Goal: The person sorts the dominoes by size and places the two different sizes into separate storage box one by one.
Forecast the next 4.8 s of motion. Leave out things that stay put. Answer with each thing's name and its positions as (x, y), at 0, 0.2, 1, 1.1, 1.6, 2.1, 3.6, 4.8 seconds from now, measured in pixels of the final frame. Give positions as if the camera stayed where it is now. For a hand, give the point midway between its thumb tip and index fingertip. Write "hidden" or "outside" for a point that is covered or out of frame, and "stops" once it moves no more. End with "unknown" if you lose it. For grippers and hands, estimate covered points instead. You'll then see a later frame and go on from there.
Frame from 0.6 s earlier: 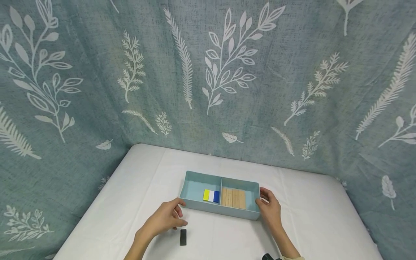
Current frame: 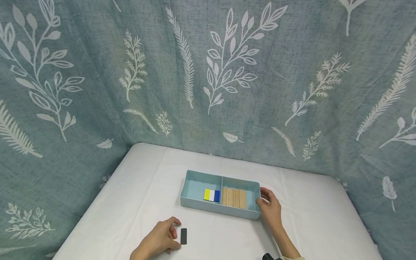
black domino: (184, 236) (184, 236) (185, 236) (185, 236) (184, 234) (187, 220) (203, 186) (202, 192)
left hand: (187, 232) (187, 232) (190, 233) (190, 233) (189, 231) (192, 218) (207, 184) (206, 190)

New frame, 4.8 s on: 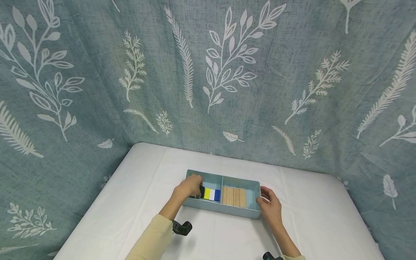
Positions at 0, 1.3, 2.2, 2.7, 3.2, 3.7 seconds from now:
left hand: (206, 189) (208, 189) (209, 188) (207, 181) (201, 178) (198, 176)

